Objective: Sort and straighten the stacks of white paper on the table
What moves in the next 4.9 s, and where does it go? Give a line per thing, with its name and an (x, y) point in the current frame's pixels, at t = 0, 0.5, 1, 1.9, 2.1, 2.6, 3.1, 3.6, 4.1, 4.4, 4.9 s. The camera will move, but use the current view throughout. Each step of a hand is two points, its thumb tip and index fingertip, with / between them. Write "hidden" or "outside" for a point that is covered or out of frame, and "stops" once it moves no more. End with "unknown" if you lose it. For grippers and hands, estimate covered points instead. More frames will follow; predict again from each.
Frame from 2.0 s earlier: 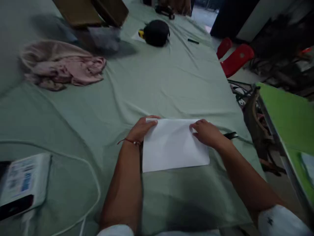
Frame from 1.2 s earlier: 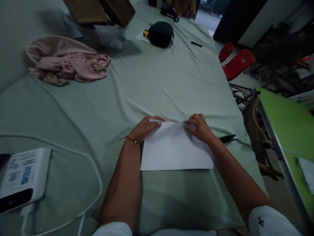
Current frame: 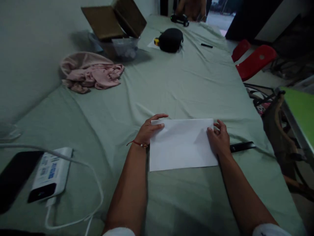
stack of white paper: (183, 144) (189, 131) (189, 130) (186, 126) (186, 126) (185, 126) (186, 126) (184, 128) (184, 128) (188, 123) (186, 122)
left hand: (166, 125)/(166, 117) (168, 121)/(168, 120) (166, 119)/(166, 123) (158, 119)/(160, 118) (158, 120)/(159, 118) (160, 122)/(159, 118) (167, 122)/(164, 124) (177, 139)/(185, 135) (150, 111)/(153, 112) (155, 114)/(154, 112) (158, 116)/(155, 123)
right hand: (208, 128)/(215, 120) (214, 128)/(211, 132) (214, 127)/(213, 134) (211, 127)/(211, 134) (211, 128)/(211, 134) (211, 128)/(212, 135) (210, 127)/(212, 135) (209, 130)/(208, 134) (210, 129)/(211, 135) (215, 127)/(215, 131) (210, 128)/(211, 131)

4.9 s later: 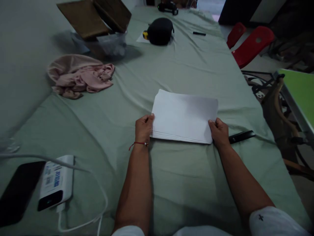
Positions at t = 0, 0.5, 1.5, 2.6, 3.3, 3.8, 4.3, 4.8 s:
stack of white paper: (184, 117) (189, 113) (190, 110) (187, 116) stops
right hand: (209, 121)/(211, 124) (213, 119)/(215, 124) (215, 117)/(215, 121) (212, 119)/(213, 122) stops

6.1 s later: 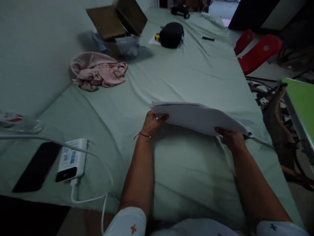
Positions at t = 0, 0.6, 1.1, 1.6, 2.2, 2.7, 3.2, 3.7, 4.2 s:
stack of white paper: (197, 119) (199, 120) (193, 134) (192, 145) (192, 158) (191, 163) (191, 164) (193, 164) (194, 177)
left hand: (170, 115)/(166, 110) (174, 131)/(171, 123) (170, 134)/(168, 132) (172, 142)/(172, 143) (170, 145)/(170, 147) (171, 147)/(168, 157) (172, 147)/(169, 156) (167, 153)/(165, 161) (171, 158)/(167, 166)
right hand: (213, 128)/(217, 126) (216, 131)/(217, 127) (216, 138)/(214, 133) (215, 144)/(212, 146) (216, 148)/(212, 147) (198, 135)/(193, 127) (166, 137)/(163, 137) (211, 133)/(206, 129) (254, 129)/(252, 124)

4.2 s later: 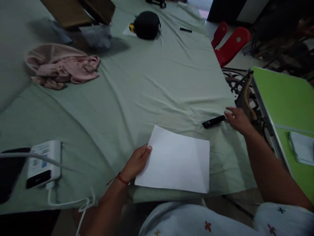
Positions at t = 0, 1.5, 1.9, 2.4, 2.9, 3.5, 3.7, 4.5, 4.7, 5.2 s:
stack of white paper: (176, 160) hidden (179, 158) (188, 147) (188, 144) (185, 144) (185, 144) (190, 143) stops
black stapler: (214, 122) (156, 117) (156, 116) (156, 116) (156, 116) (156, 116) (156, 116) (156, 116) (156, 116) (156, 119)
right hand: (226, 112)/(226, 108) (150, 110)/(161, 117) (176, 129)/(176, 130) (190, 127)/(196, 130) (196, 124)/(199, 129) (194, 124)/(194, 127) (195, 124)/(194, 127) (198, 122)/(197, 126) stops

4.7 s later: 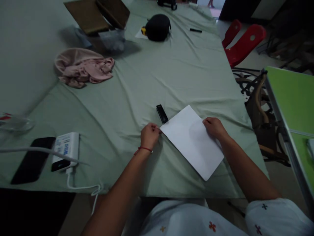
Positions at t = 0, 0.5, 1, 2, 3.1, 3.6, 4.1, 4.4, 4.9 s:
stack of white paper: (194, 141) (196, 141) (194, 144) (193, 144) (176, 140) (179, 130) (183, 123) stops
black stapler: (162, 114) (162, 117) (155, 132) (149, 133) (130, 135) stops
left hand: (158, 127)/(159, 126) (161, 121)/(170, 118) (154, 133)/(163, 131) (153, 128)/(155, 130) (154, 148)/(155, 152) (158, 147)/(154, 140) (160, 146)/(158, 145) (156, 144)/(155, 150) (151, 142)/(153, 148)
right hand: (205, 121)/(203, 125) (206, 121)/(205, 125) (203, 123)/(202, 127) (202, 125)/(201, 128) (198, 130)/(205, 120) (203, 130)/(202, 131) (209, 128)/(208, 129) stops

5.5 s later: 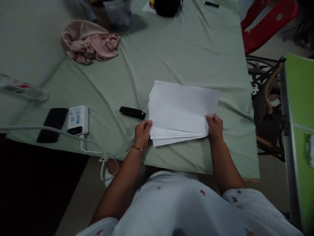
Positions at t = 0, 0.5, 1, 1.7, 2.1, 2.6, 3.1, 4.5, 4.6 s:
stack of white paper: (182, 112) (182, 111) (187, 119) (187, 119) (181, 117) (181, 113) (182, 113) stops
left hand: (153, 120)/(151, 127) (152, 118)/(155, 120) (158, 124)/(154, 115) (160, 126)/(157, 122) (162, 122)/(161, 119) (162, 121)/(162, 120) (166, 128)/(164, 123) (170, 137)/(161, 139) (170, 137)/(161, 139)
right hand: (206, 115)/(205, 115) (210, 116)/(208, 115) (209, 123)/(212, 119) (201, 126)/(205, 120) (200, 124)/(205, 128) (207, 115)/(204, 119) (206, 116)/(205, 119) (213, 111)/(210, 119) (215, 111)/(210, 118)

